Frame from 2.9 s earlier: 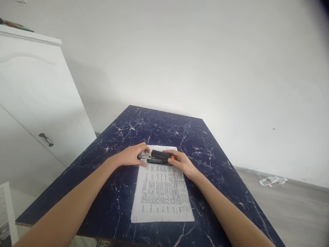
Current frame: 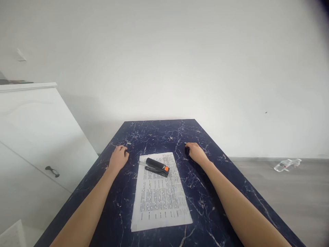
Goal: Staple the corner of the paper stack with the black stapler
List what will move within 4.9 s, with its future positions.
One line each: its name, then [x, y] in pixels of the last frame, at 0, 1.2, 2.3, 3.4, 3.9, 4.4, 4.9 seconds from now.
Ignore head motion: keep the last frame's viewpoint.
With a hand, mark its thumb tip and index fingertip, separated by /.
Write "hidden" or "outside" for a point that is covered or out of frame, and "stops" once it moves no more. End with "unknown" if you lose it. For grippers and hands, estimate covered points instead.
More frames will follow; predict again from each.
black stapler: [157, 167] [153, 166] [154, 166] [157, 166] [160, 168] [157, 173] [178, 151]
left hand: [126, 152]/[128, 149] [140, 162]/[140, 159] [143, 165]/[145, 164] [139, 170]/[145, 165] [141, 176]/[144, 167] [152, 180]/[153, 174] [145, 160]/[136, 160]
right hand: [193, 150]/[185, 148] [154, 169]/[152, 164] [155, 170]/[155, 167] [160, 165]/[160, 167] [163, 168]/[161, 168] [158, 174]/[157, 172] [177, 151]/[178, 150]

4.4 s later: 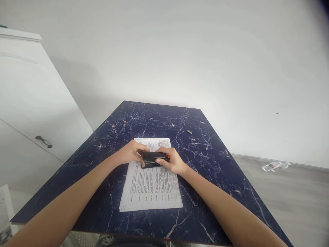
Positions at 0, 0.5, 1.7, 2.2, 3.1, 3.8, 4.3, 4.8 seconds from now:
black stapler: [154, 158] [179, 139] [180, 157] [174, 160] [166, 162] [165, 163] [164, 164] [168, 161]
printed paper stack: [151, 176] [150, 174] [144, 147] [145, 148] stops
left hand: [148, 166]/[150, 159] [142, 143]/[132, 142] [132, 130]/[132, 129] [135, 130]/[134, 130] [137, 130]/[133, 133] stops
right hand: [156, 160]/[154, 158] [179, 139]/[180, 138] [180, 163]/[178, 158] [169, 164]/[171, 162] [165, 153]/[170, 162] [164, 155]/[170, 162] [164, 155]/[169, 163] [163, 160]/[169, 163]

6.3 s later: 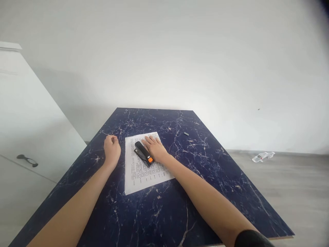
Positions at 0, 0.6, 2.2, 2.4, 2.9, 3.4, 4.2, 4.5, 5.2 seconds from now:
black stapler: [143, 154] [187, 169] [124, 166] [144, 165] [154, 163] [159, 155] [158, 156] [158, 151] [160, 154]
printed paper stack: [147, 164] [190, 180] [125, 176] [145, 175] [157, 177] stops
left hand: [115, 138]/[117, 138] [119, 138]/[120, 140] [97, 133]/[99, 134] [124, 137]/[126, 139] [146, 156]/[149, 156] [148, 164]/[149, 154] [149, 162]/[149, 152] [141, 140]/[145, 143] [142, 141]/[141, 142]
right hand: [145, 146]/[142, 140] [190, 162]/[183, 152] [126, 151]/[119, 146] [144, 151]/[138, 146] [151, 171]/[156, 164] [167, 154]/[160, 146] [164, 158]/[158, 154] [166, 157]/[156, 151] [162, 158]/[161, 152]

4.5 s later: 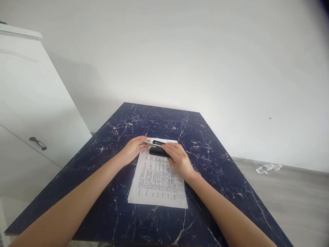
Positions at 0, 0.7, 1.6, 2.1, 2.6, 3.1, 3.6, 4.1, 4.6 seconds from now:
left hand: [145, 136]/[149, 139] [147, 137]/[146, 138] [131, 129]/[135, 129] [130, 129]/[133, 129] [147, 143]/[147, 142] [151, 149]/[152, 147] stops
right hand: [169, 155]/[160, 148] [165, 156]/[164, 150] [189, 143]/[189, 143] [194, 143]/[193, 143] [194, 142]/[191, 140] [179, 144]/[175, 143] [177, 148]/[172, 148] stops

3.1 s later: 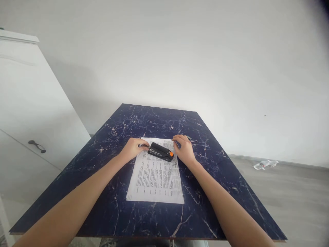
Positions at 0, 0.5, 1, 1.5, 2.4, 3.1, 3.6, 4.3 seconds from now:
left hand: [149, 148]/[150, 147] [149, 149]/[150, 147] [148, 149]/[149, 148] [149, 148]/[149, 147] [142, 147]/[144, 146] [149, 155]/[149, 150] [155, 154]/[150, 154] [149, 153]/[151, 151]
right hand: [176, 142]/[172, 142] [174, 146]/[169, 147] [174, 147]/[169, 148] [174, 147]/[169, 148] [166, 149]/[164, 141] [161, 157]/[160, 151] [161, 157]/[159, 151] [163, 156]/[162, 150]

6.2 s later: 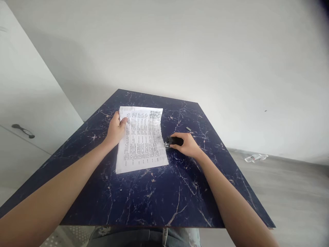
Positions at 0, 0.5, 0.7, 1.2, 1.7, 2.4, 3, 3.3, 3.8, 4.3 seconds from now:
black stapler: [174, 142] [168, 147] [171, 148] [167, 147] [162, 151] [182, 131] [167, 152] [197, 162] [196, 164] [134, 147]
printed paper stack: [141, 139] [138, 139] [137, 139] [137, 139] [138, 139] [141, 143] [151, 157] [184, 160] [181, 160] [112, 151]
left hand: [126, 119]/[126, 114] [127, 119]/[126, 114] [126, 119]/[126, 115] [127, 119]/[127, 115] [127, 119]/[127, 116] [130, 127]/[128, 126] [129, 123]/[125, 122] [129, 123]/[126, 123] [126, 119]/[124, 122] [105, 113]/[106, 116]
right hand: [171, 146]/[169, 141] [165, 138]/[167, 148] [176, 131]/[173, 142] [168, 137]/[164, 144] [163, 141]/[165, 145] [181, 133]/[185, 135] [169, 157]/[167, 150] [197, 163]/[196, 153] [174, 133]/[180, 125] [119, 123]/[128, 115]

